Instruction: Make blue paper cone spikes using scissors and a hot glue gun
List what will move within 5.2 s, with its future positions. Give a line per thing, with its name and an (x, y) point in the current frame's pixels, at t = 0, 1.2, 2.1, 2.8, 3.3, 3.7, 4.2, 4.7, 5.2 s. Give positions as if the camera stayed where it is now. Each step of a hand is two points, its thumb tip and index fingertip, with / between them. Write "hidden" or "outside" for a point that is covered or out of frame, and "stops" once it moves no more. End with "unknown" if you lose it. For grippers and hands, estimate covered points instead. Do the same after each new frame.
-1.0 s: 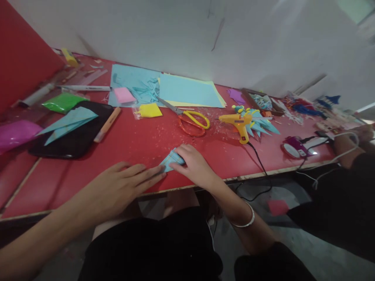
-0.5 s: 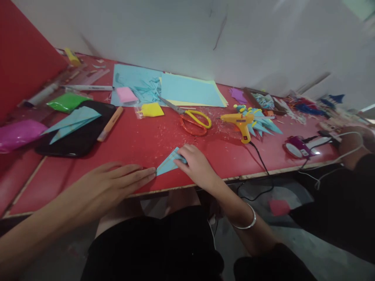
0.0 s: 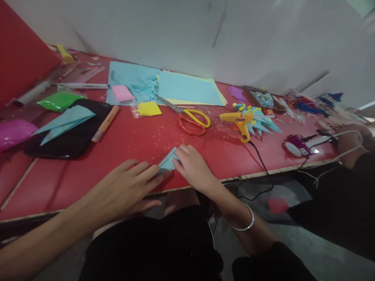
yellow hot glue gun: (240, 122) (240, 122) (240, 122) (240, 122) (240, 122) (236, 119) (231, 122) (203, 149) (202, 155)
left hand: (162, 198)/(169, 176) (135, 203)/(149, 185) (134, 205)/(146, 184) (166, 188)/(175, 172) (161, 171)/(172, 162) (166, 159)/(172, 148) (165, 151)/(169, 143) (166, 151)/(169, 146) (166, 151)/(169, 146)
right hand: (173, 159)/(173, 161) (182, 178)/(171, 171) (175, 166)/(167, 141) (187, 156)/(175, 161) (236, 134)/(234, 133) (234, 131)/(240, 125) (225, 137)/(231, 131) (210, 160)/(211, 151) (213, 163)/(212, 157)

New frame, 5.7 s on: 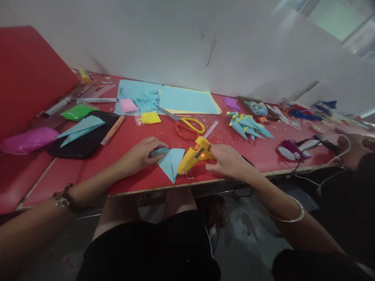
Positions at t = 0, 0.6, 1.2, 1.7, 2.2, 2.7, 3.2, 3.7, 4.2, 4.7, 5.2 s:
blue folded paper cone: (171, 162) (171, 163) (171, 163) (171, 163) (171, 163) (171, 163) (171, 162) (170, 159) (177, 123) (174, 127) (174, 136)
yellow hot glue gun: (196, 154) (196, 156) (198, 149) (200, 143) (202, 139) (203, 137) (233, 121) (237, 128) stops
left hand: (164, 154)/(167, 150) (165, 154)/(167, 150) (165, 154)/(167, 150) (165, 154)/(167, 150) (165, 154)/(168, 151) (164, 154)/(168, 150) (162, 152)/(165, 145) (160, 146)/(162, 137) (160, 111)/(165, 100) (166, 117)/(168, 111) (171, 121)/(173, 114)
right hand: (208, 162)/(207, 157) (209, 164)/(207, 160) (209, 157)/(208, 153) (211, 152)/(210, 148) (213, 148)/(210, 141) (213, 145)/(211, 140) (229, 131)/(234, 128) (237, 139)/(239, 136) (209, 140)/(203, 144) (173, 124)/(168, 124) (173, 131)/(172, 131)

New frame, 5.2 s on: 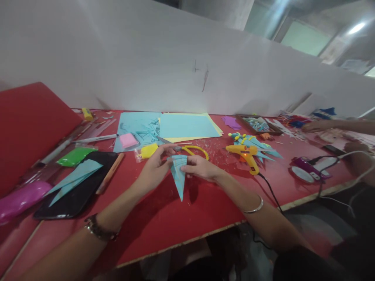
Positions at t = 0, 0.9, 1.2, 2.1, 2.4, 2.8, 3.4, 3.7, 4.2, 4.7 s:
blue folded paper cone: (179, 173) (180, 158) (181, 157) (183, 156) (184, 155) (185, 154) (185, 154) (185, 153) (188, 152) (188, 152)
left hand: (175, 158)/(176, 149) (182, 165)/(184, 165) (180, 162)/(176, 176) (178, 159)/(174, 173) (174, 156)/(170, 165) (173, 154)/(174, 163) (166, 152)/(170, 166) (165, 152)/(169, 166) (168, 153)/(168, 155) (166, 152)/(166, 155)
right hand: (178, 170)/(177, 167) (180, 164)/(180, 163) (180, 164)/(182, 166) (179, 162)/(186, 167) (180, 160)/(187, 166) (182, 158)/(190, 166) (181, 159)/(190, 167) (181, 158)/(190, 166) (183, 156)/(190, 164) (184, 156)/(191, 164)

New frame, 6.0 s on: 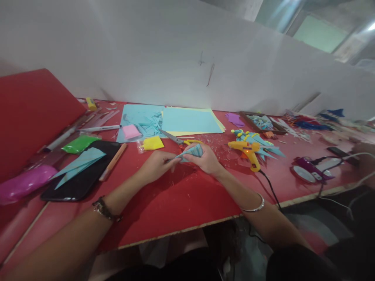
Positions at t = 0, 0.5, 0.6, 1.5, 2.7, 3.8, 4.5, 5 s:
blue folded paper cone: (191, 152) (191, 153) (190, 153) (180, 166) (178, 155) (158, 136) (148, 126) (148, 128)
scissors with yellow and red handles: (182, 142) (182, 142) (182, 142) (182, 142) (182, 142) (195, 131) (192, 145) (190, 148)
left hand: (181, 159)/(171, 171) (181, 158)/(173, 174) (180, 157)/(173, 174) (182, 159)/(172, 166) (179, 163)/(178, 157) (168, 144)/(159, 145) (153, 131)/(145, 137) (153, 135)/(148, 137)
right hand: (183, 156)/(185, 154) (183, 153)/(187, 158) (185, 151)/(189, 155) (182, 157)/(182, 158) (188, 146)/(183, 149) (191, 142)/(193, 140) (187, 154)/(198, 154) (186, 158)/(196, 156)

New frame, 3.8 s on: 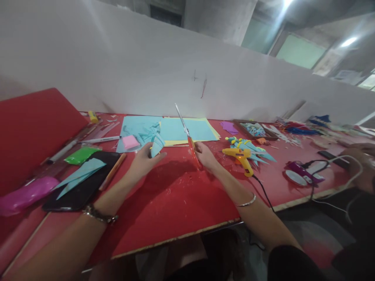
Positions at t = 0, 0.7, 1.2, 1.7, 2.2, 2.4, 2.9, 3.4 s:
blue folded paper cone: (156, 146) (147, 137) (147, 139) (149, 141) (149, 141) (149, 141) (153, 144) (148, 151)
scissors with yellow and red handles: (190, 140) (188, 154) (185, 156) (186, 157) (186, 157) (186, 157) (185, 159) (181, 164)
left hand: (165, 153)/(157, 154) (152, 141)/(144, 147) (151, 146)/(147, 147) (158, 146)/(150, 150) (155, 147)/(150, 151) (153, 148)/(149, 151) (155, 151)/(152, 153) (157, 146)/(156, 147)
right hand: (187, 150)/(189, 148) (183, 162)/(194, 161) (183, 166)/(193, 163) (182, 167)/(194, 164) (182, 168)/(196, 165) (182, 170)/(192, 164) (180, 169)/(193, 166) (177, 174)/(191, 170)

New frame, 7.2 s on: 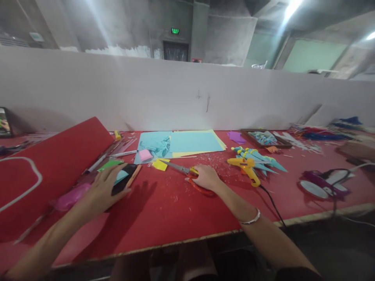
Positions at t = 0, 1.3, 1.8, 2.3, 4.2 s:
scissors with yellow and red handles: (188, 172) (133, 145) (122, 145) stops
left hand: (130, 185)/(127, 166) (134, 168)/(123, 147) (135, 150)/(116, 148) (138, 157)/(132, 152) (149, 199)/(151, 204)
right hand: (186, 178)/(193, 177) (157, 163)/(155, 164) (185, 159)/(180, 156) (184, 161)/(180, 158) (171, 154)/(178, 147)

